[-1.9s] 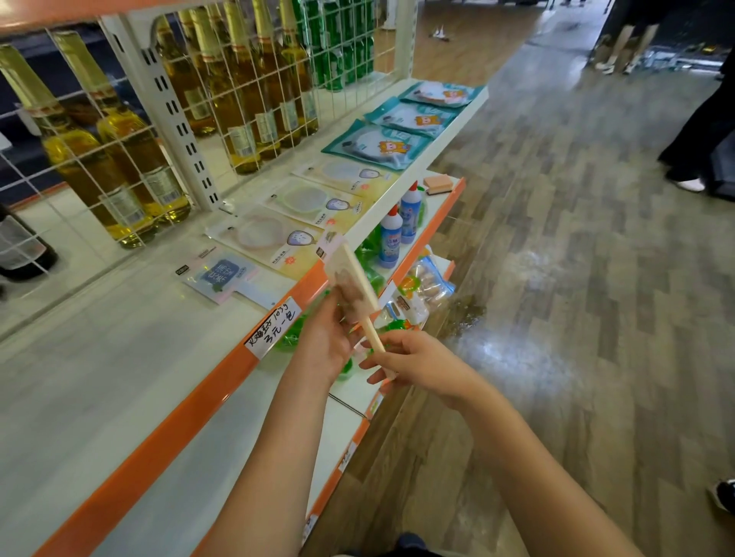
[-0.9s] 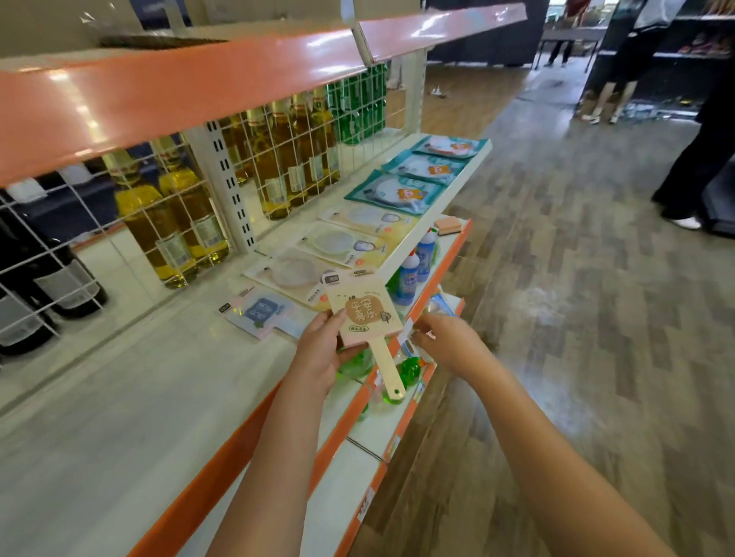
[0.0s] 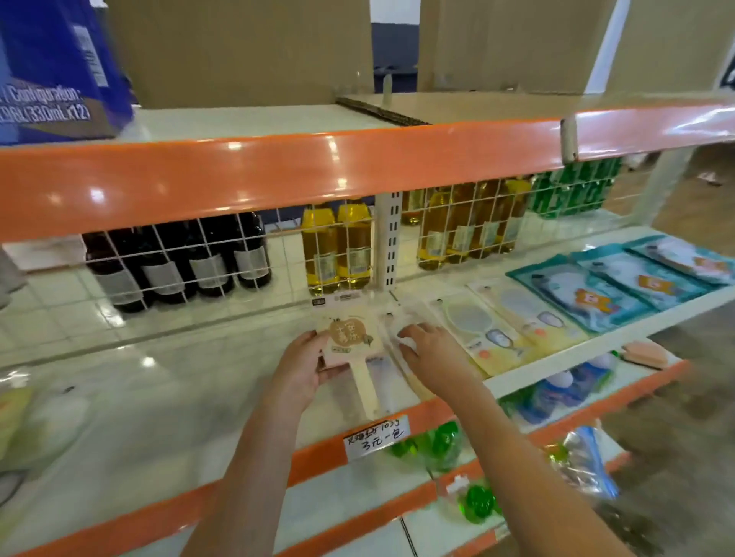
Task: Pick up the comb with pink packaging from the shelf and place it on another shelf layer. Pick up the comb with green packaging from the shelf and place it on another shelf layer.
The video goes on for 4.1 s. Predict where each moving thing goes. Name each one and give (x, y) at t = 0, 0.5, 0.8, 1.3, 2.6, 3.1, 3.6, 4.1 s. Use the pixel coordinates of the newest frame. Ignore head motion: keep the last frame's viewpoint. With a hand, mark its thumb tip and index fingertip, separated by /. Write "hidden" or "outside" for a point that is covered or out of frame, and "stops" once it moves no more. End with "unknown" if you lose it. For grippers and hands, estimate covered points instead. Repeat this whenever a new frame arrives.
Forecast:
cream-handled comb in pink packaging: (350, 341) (300, 370) (309, 372) (312, 376) (315, 367) stops
left hand: (331, 335)/(338, 334) (283, 362)/(289, 364) (294, 357)/(291, 355) (289, 368)/(280, 371) (61, 464)/(39, 456) outside outside outside
right hand: (401, 341)/(401, 331) (364, 344)/(357, 335) (358, 343)/(355, 336) (354, 354)/(353, 342) (114, 429)/(114, 404) outside outside outside

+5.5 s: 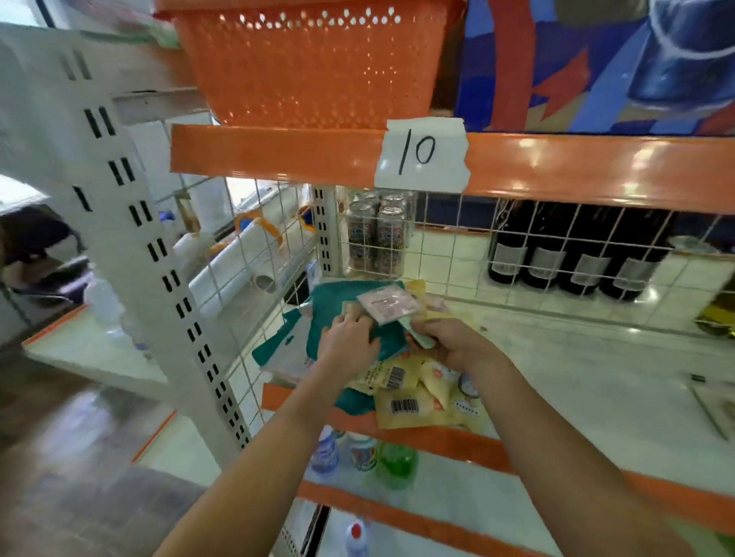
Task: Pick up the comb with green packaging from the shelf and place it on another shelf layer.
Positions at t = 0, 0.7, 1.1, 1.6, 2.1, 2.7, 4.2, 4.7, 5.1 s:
green comb in green packaging: (393, 307) (554, 366) outside outside outside outside outside outside (713, 425)
left hand: (376, 334)/(370, 322) (517, 390)/(509, 377) (666, 481)/(654, 459) outside outside outside outside outside (695, 408)/(686, 401)
right hand: (408, 326)/(407, 329) (567, 415)/(573, 409) outside outside outside outside outside outside outside

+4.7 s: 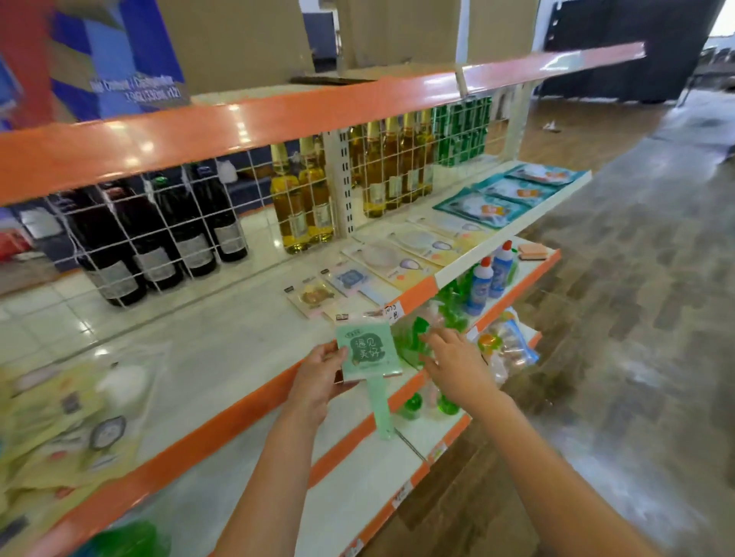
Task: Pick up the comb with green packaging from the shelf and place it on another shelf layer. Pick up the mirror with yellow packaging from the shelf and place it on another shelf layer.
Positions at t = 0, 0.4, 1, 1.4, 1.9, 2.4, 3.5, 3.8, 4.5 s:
green comb in green packaging: (369, 354) (293, 319) (267, 325) (273, 324) (271, 328) (276, 322) stops
hand mirror in yellow packaging: (106, 416) (106, 416) (106, 416) (106, 416) (106, 416) (106, 416) (106, 416) (106, 416) (117, 403)
left hand: (348, 349)/(347, 343) (273, 317)/(271, 315) (244, 326)/(246, 325) (249, 322)/(251, 326) (242, 330)/(236, 330) (178, 383)/(158, 386) (92, 444)/(81, 440) (93, 444)/(77, 440) (103, 428)/(97, 429)
right hand: (419, 350)/(420, 331) (338, 306)/(340, 290) (304, 290)/(299, 281) (303, 288)/(296, 279) (290, 292)/(279, 284) (198, 352)/(182, 346) (143, 364)/(145, 367) (142, 366)/(144, 366) (140, 395)/(140, 388)

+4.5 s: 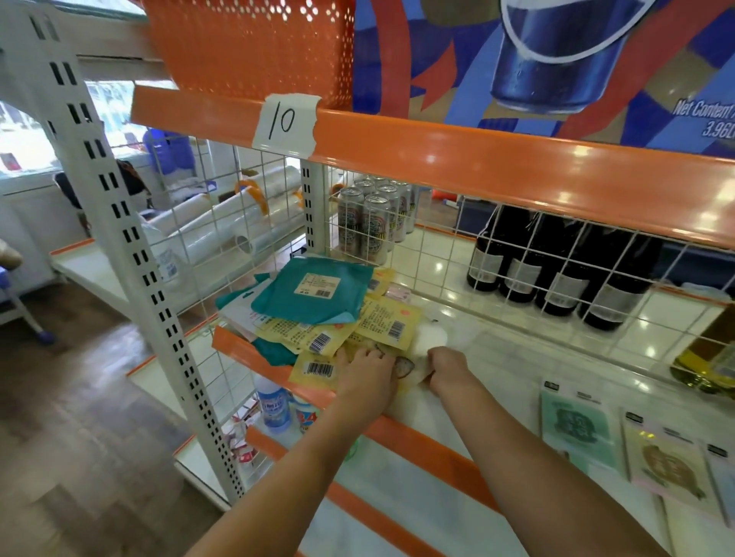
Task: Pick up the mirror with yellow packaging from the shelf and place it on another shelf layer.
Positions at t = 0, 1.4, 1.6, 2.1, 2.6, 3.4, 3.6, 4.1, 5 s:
hand mirror in yellow packaging: (411, 351) (621, 420) (650, 434) outside outside hidden hidden hidden outside
left hand: (393, 364)/(390, 358) (559, 374)/(555, 368) (591, 378)/(588, 370) outside outside unknown
right hand: (425, 362)/(429, 355) (651, 405)/(639, 405) (684, 423)/(673, 422) outside unknown

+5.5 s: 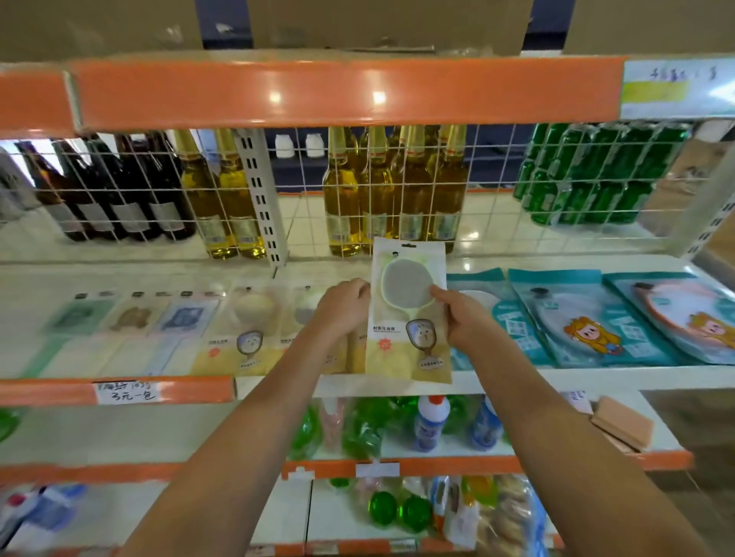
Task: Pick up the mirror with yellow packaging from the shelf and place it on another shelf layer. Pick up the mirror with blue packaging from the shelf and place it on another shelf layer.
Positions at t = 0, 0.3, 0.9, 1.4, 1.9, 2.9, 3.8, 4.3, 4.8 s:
hand mirror in yellow packaging: (408, 310) (400, 306) (391, 311) (391, 321) (388, 324) (387, 325) (387, 325) hidden hidden
left hand: (364, 286)/(367, 293) (357, 274)/(366, 286) (364, 282)/(362, 287) (365, 298)/(357, 300) (350, 309)/(348, 303) (366, 292)/(360, 281) (183, 346)/(169, 334) outside outside
right hand: (424, 292)/(422, 296) (418, 286)/(418, 291) (440, 290)/(437, 292) (462, 297)/(452, 291) (470, 307)/(463, 296) (427, 307)/(427, 295) (216, 329)/(220, 315) outside outside

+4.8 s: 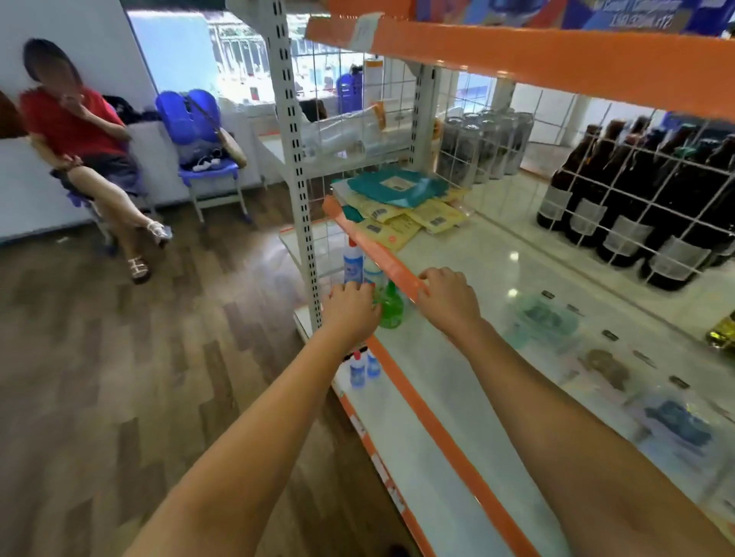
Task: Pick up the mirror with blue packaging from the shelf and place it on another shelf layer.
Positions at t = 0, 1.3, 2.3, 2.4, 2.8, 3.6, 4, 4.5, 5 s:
mirror in teal-blue packaging: (396, 186) (396, 186) (401, 192) (400, 191) (397, 188) (401, 184) (401, 194) (406, 231) (404, 339)
left hand: (378, 299)/(368, 290) (359, 179)/(361, 174) (378, 179)/(378, 177) (378, 179)/(379, 176) (378, 178)/(378, 177) (374, 169)/(383, 169) (373, 175)/(384, 178) (395, 200)/(410, 202) (420, 277)/(439, 285)
right hand: (421, 283)/(424, 274) (417, 188)/(425, 191) (430, 184)/(438, 189) (427, 183)/(435, 189) (422, 180)/(427, 188) (423, 179)/(429, 182) (425, 198)/(434, 202) (433, 252)/(435, 249) (423, 390)/(438, 397)

